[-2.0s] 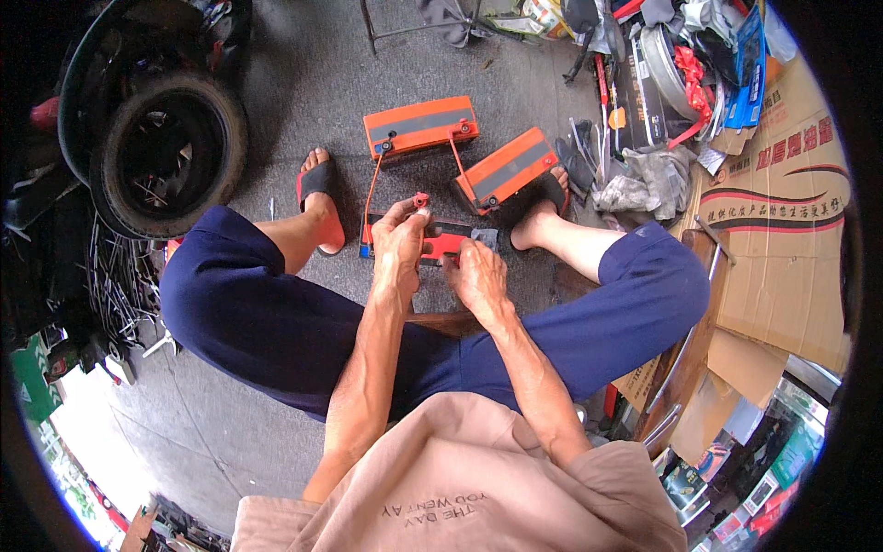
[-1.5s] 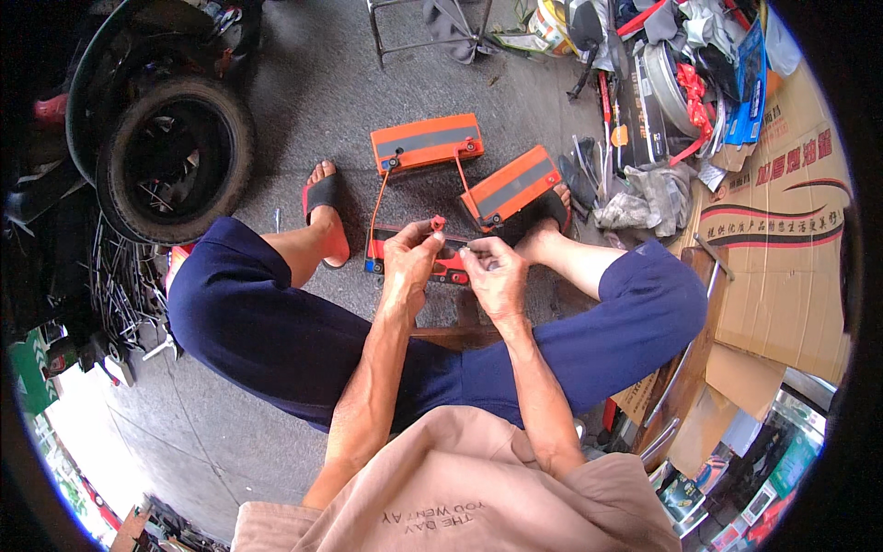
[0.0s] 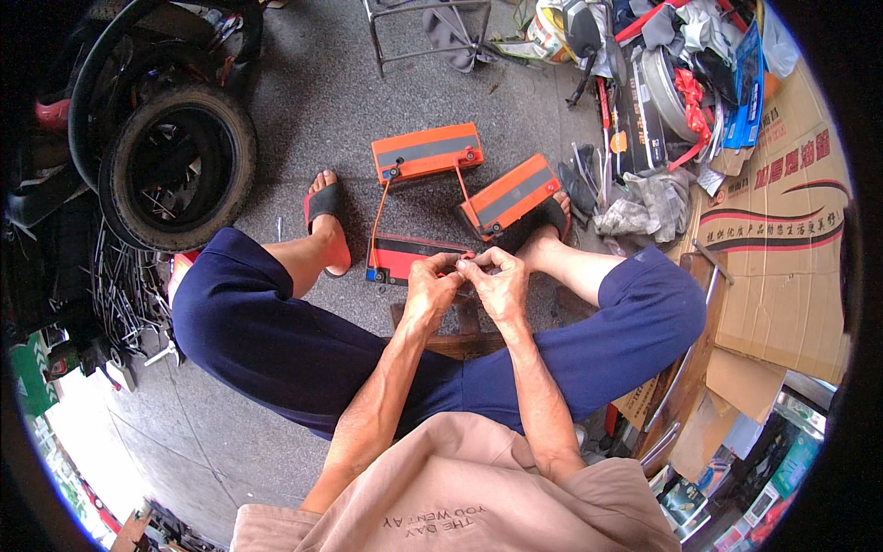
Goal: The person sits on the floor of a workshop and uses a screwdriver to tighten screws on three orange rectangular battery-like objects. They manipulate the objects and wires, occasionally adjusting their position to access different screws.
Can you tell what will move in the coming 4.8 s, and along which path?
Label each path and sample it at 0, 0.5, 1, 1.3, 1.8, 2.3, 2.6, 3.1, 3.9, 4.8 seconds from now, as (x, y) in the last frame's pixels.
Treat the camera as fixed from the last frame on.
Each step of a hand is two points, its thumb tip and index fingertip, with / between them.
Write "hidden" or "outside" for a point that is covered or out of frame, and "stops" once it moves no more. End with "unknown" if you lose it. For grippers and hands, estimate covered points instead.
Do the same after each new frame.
short orange wire with red terminal cap: (462, 265) (463, 269) (465, 271) (467, 271) (483, 298) (466, 292) stops
left hand: (465, 270)/(467, 259) (462, 277)/(462, 266) (462, 279)/(463, 266) (462, 279)/(464, 268) (484, 316)/(482, 302) (487, 315)/(479, 304) (487, 308)/(478, 298) (483, 302)/(479, 293) (461, 297)/(456, 293) (462, 297)/(456, 290)
right hand: (461, 263)/(468, 264) (466, 268)/(467, 268) (472, 268)/(472, 266) (474, 272)/(474, 269) (482, 282)/(481, 277) (463, 286)/(458, 281) stops

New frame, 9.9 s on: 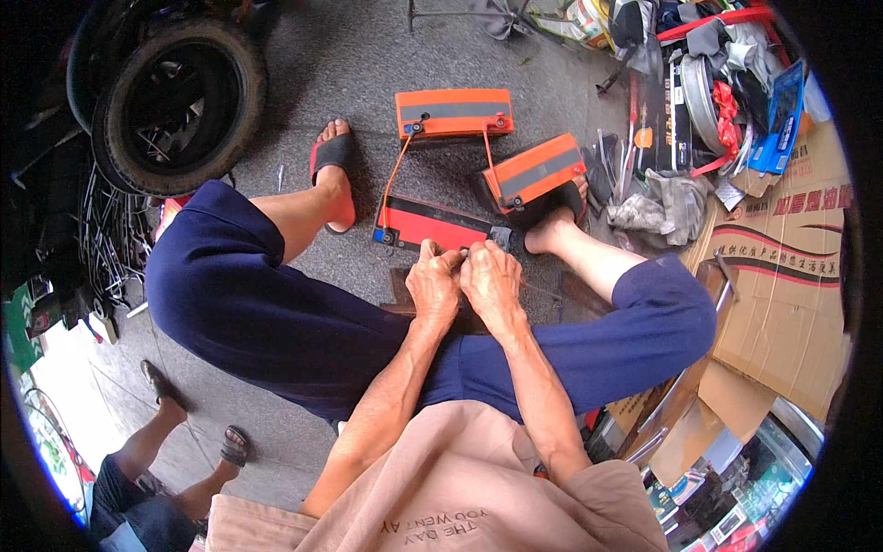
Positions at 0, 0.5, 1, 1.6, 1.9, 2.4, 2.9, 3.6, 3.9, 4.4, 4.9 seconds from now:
short orange wire with red terminal cap: (464, 254) (491, 276) (491, 278) (491, 277) (492, 278) (493, 279) (494, 276) (494, 271) (494, 277) (494, 273) (498, 265)
red-handled screwdriver: hidden (599, 285) (547, 282) (543, 279) (549, 278) (527, 289) stops
right hand: (469, 257)/(476, 259) (631, 239)/(612, 241) (626, 253)/(598, 246) (613, 249)/(590, 243) (608, 249)/(596, 242) (526, 293)/(551, 269) (523, 303)/(554, 279) (526, 298)/(554, 282) (521, 298)/(552, 279) (528, 285)/(556, 273) (532, 292)/(561, 281)

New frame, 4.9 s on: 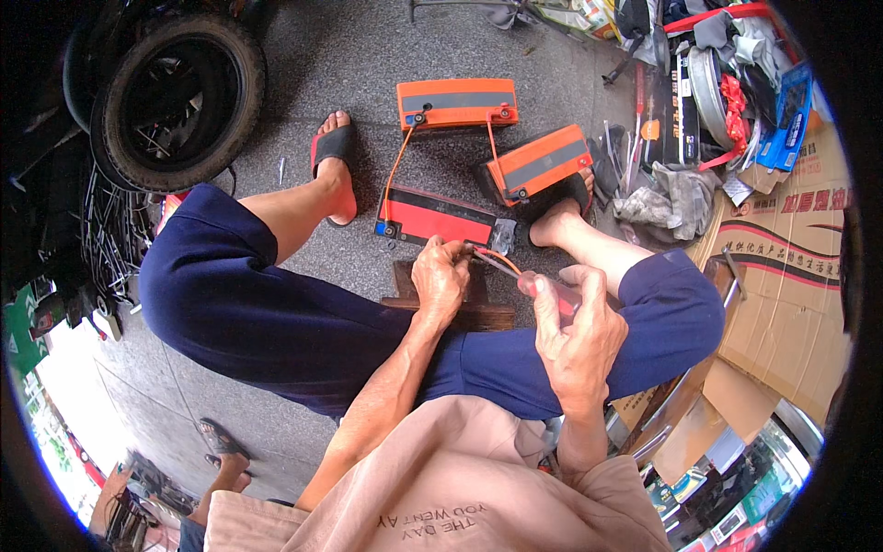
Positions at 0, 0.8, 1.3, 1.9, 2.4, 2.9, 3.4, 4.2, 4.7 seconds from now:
short orange wire with red terminal cap: (502, 258) (503, 259) (500, 259) (498, 259) (502, 256) (501, 255) (502, 255) (519, 259) (521, 261)
left hand: (465, 256)/(463, 250) (465, 255)/(463, 248) (465, 255)/(458, 248) (462, 254)/(458, 248) (462, 254)/(456, 252) (463, 252)/(455, 252) (464, 253)/(455, 253) (479, 246)/(476, 237) (481, 245)/(477, 236)
right hand: (537, 288)/(566, 277) (540, 284)/(567, 281) (523, 298)/(552, 286) (518, 290)/(550, 279) (517, 303)/(547, 283) (522, 293)/(554, 282) (534, 296)/(559, 279) (535, 286)/(567, 263) (533, 293)/(564, 269)

